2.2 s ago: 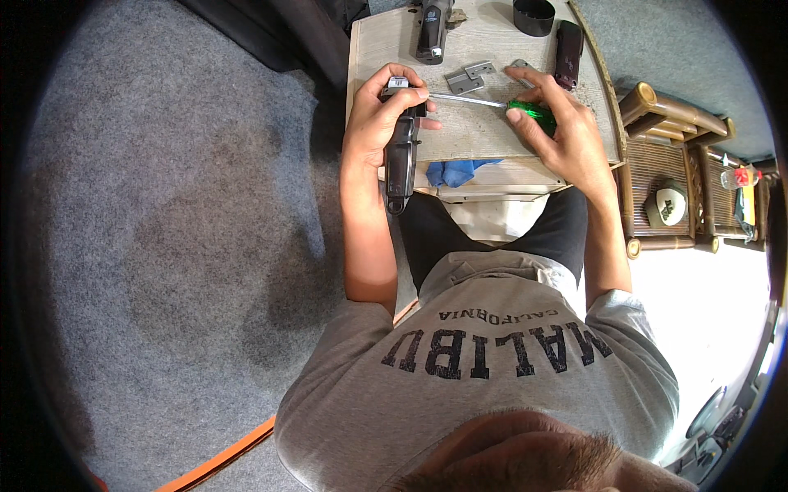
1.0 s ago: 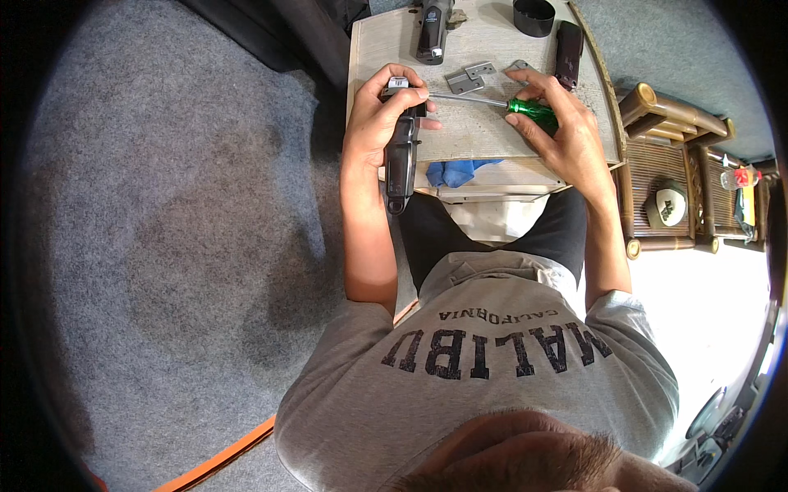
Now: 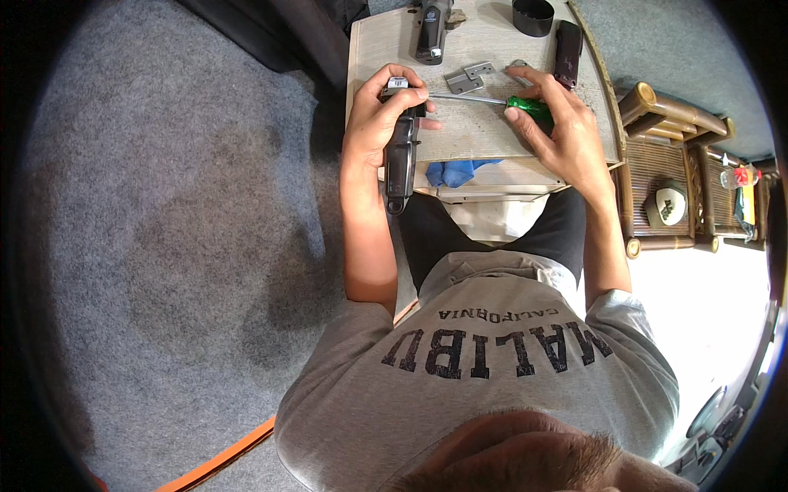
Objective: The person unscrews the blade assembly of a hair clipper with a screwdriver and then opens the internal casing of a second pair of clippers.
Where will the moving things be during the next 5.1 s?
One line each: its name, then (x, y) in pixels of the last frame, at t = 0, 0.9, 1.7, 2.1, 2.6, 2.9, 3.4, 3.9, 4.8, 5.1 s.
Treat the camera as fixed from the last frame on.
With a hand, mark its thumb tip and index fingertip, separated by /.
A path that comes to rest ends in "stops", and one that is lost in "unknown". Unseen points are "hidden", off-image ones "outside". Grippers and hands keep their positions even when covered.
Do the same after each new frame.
black and maroon hair clipper: (401, 145) (401, 145) (403, 142) (429, 133) (435, 139) stops
green-handled screwdriver: (507, 102) (508, 101) (551, 76) (479, 69) (476, 75) (475, 76) (470, 75) (466, 81) (468, 73) (469, 71)
small white plastic blade guide: (398, 82) (399, 82) hidden hidden hidden hidden (431, 77) (431, 79) hidden hidden
small black clipper lever: (422, 108) (422, 108) hidden hidden hidden hidden (450, 101) stops
left hand: (424, 92)/(421, 85) (424, 91)/(421, 85) (411, 79)/(412, 77) (435, 69)/(441, 62) (434, 65)/(444, 67) (436, 66)/(445, 70) (425, 72)/(441, 70) (418, 80)/(438, 67) (429, 77)/(441, 67) (429, 78)/(442, 68)
right hand: (512, 114)/(515, 75) (513, 115)/(517, 78) (523, 88)/(531, 70) (451, 83)/(453, 79) (453, 87)/(462, 88) (454, 91)/(463, 89) (456, 94)/(468, 95) (461, 100)/(467, 91) (461, 95)/(464, 87) (465, 97)/(471, 90)

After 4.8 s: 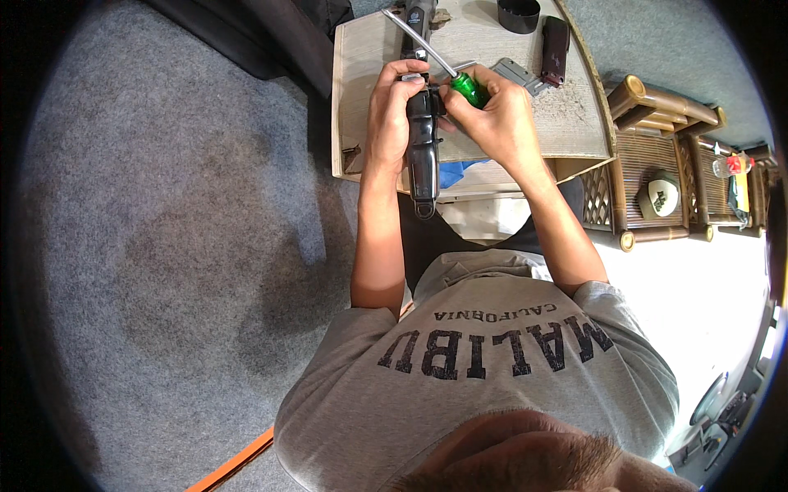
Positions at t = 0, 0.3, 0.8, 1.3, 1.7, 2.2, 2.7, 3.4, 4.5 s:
green-handled screwdriver: (453, 74) (454, 71) (470, 62) outside outside (478, 84) (460, 87) (452, 96) (453, 100)
small black clipper lever: (437, 102) (438, 101) (449, 91) outside hidden hidden hidden hidden hidden
right hand: (446, 96)/(450, 88) (451, 98)/(457, 90) (460, 87)/(462, 85) outside/(552, 11) outside/(540, 1) (450, 100)/(457, 81) (437, 110)/(448, 88) (437, 117)/(449, 94) (445, 121)/(456, 101)

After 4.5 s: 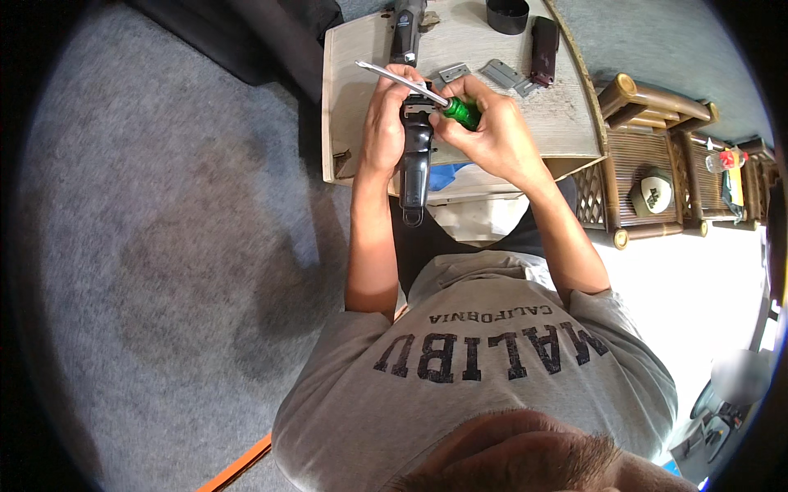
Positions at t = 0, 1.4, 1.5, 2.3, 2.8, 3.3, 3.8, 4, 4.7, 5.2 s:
green-handled screwdriver: (443, 102) (518, 5) (502, 43) (457, 82) (466, 75) (481, 68) (478, 69) (498, 58) (496, 79) (463, 71)
small white plastic blade guide: hidden (422, 87) (423, 88) (423, 93) (430, 86) (443, 78) (443, 77) (457, 65) hidden hidden
left hand: (403, 82)/(420, 84) (409, 79)/(426, 81) (409, 77)/(427, 82) (401, 75)/(428, 85) (404, 76)/(429, 84) (413, 81)/(428, 84) (413, 84)/(423, 83) (424, 93)/(422, 81) (407, 96)/(418, 75) (424, 109)/(420, 72)
right hand: (436, 123)/(446, 103) (504, 25)/(514, 20) (473, 57)/(481, 51) (434, 95)/(437, 95) (443, 90)/(446, 88) (457, 85)/(460, 85) (455, 85)/(460, 86) (470, 75)/(473, 79) (485, 94)/(496, 80) (443, 85)/(445, 81)

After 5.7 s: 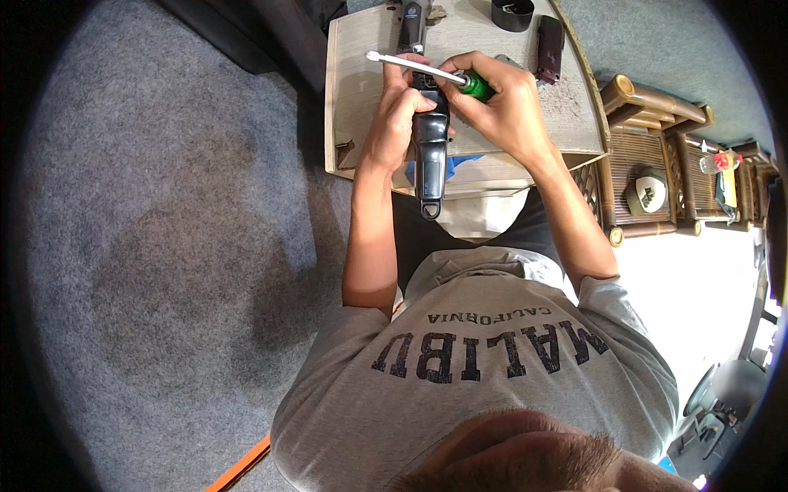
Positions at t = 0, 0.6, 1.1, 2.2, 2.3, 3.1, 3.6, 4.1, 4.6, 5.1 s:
black and maroon hair clipper: (431, 143) (431, 140) (430, 143) (467, 62) (465, 59) (393, 118) (397, 122) (408, 139) (419, 129) (411, 116)
green-handled screwdriver: (459, 80) (462, 79) (464, 79) (512, 70) (511, 70) (551, 19) (520, 46) (483, 80) (484, 83) (450, 145)
left hand: (426, 100)/(424, 65) (426, 101)/(427, 63) (409, 88)/(419, 59) (483, 84)/(465, 41) (482, 81)/(463, 39) (366, 52)/(400, 56) (366, 58)/(405, 62) (380, 68)/(430, 71) (385, 69)/(419, 63) (352, 73)/(381, 52)
right hand: (447, 87)/(447, 72) outside (437, 98)/(441, 80) (493, 59)/(477, 64) (493, 59)/(479, 65) outside outside (457, 101)/(453, 91) (459, 111)/(459, 98) (453, 203)/(450, 135)

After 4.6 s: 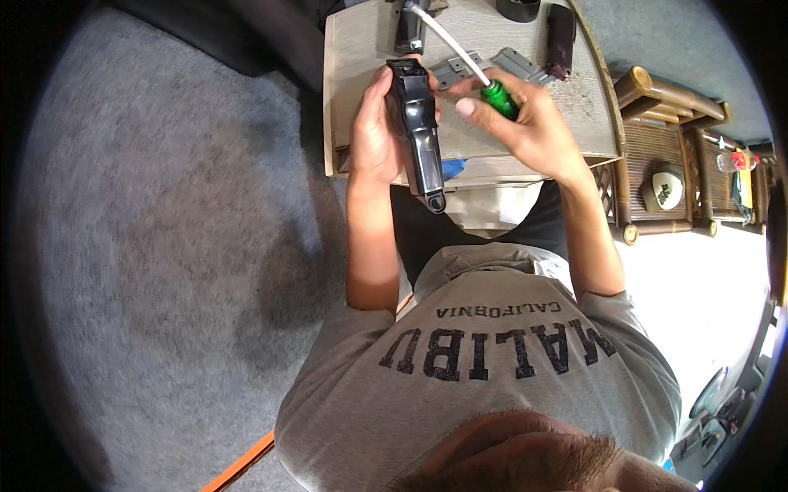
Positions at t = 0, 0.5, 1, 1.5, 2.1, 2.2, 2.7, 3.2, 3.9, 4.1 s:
black and maroon hair clipper: (419, 130) (410, 116) (414, 102) (427, 90) (410, 85) (400, 84) (391, 108) (400, 119) stops
green-handled screwdriver: (485, 81) (450, 148) (467, 133) (506, 77) (478, 101) (483, 87) (514, 77) (515, 98) stops
left hand: (379, 69)/(418, 60) (345, 75)/(376, 49) (358, 74)/(384, 50) (359, 74)/(391, 57) (362, 70)/(389, 52) (356, 71)/(395, 62) (365, 72)/(399, 70) (379, 79)/(406, 72) (391, 83)/(400, 70) (392, 83)/(401, 70)
right hand: (458, 113)/(460, 97) (454, 209)/(450, 137) (453, 163)/(451, 113) (474, 120)/(479, 105) (465, 122)/(480, 138) (468, 111)/(479, 123) (523, 99)/(516, 74) (532, 117)/(513, 95) stops

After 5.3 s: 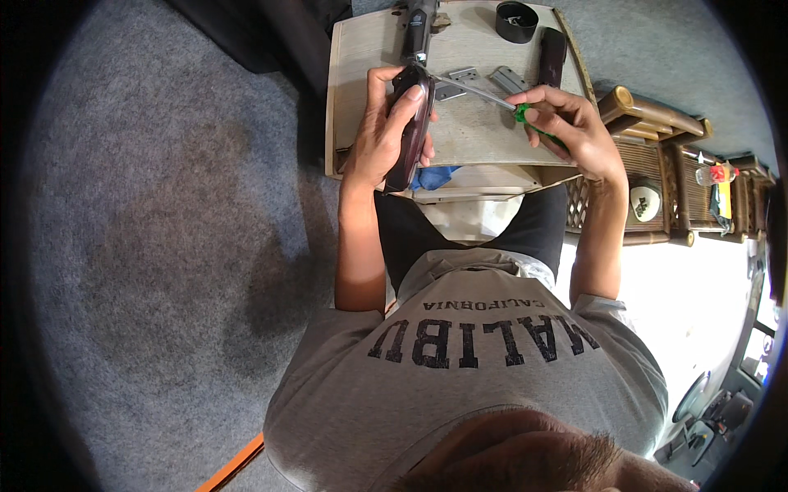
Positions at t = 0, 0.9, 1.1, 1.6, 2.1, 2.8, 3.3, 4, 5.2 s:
black and maroon hair clipper: (411, 127) (414, 130) (414, 131) (412, 130) (391, 127) (390, 128) (388, 126) (393, 132) (397, 135)
green-handled screwdriver: (513, 108) (522, 119) (526, 120) (521, 116) (495, 111) (489, 109) (490, 106) (456, 74) (445, 77)
left hand: (417, 88)/(409, 79) (427, 95)/(421, 86) (429, 97)/(423, 85) (421, 89)/(416, 80) (403, 84)/(395, 81) (399, 85)/(391, 84) (398, 80)/(389, 83) (403, 92)/(399, 87) (409, 104)/(407, 88)
right hand: (530, 119)/(512, 109) (543, 129)/(538, 107) (538, 134)/(543, 99) (532, 127)/(536, 88) (504, 123)/(504, 82) (491, 122)/(493, 75) (491, 121)/(491, 84) (429, 90)/(439, 88) (433, 101)/(444, 100)

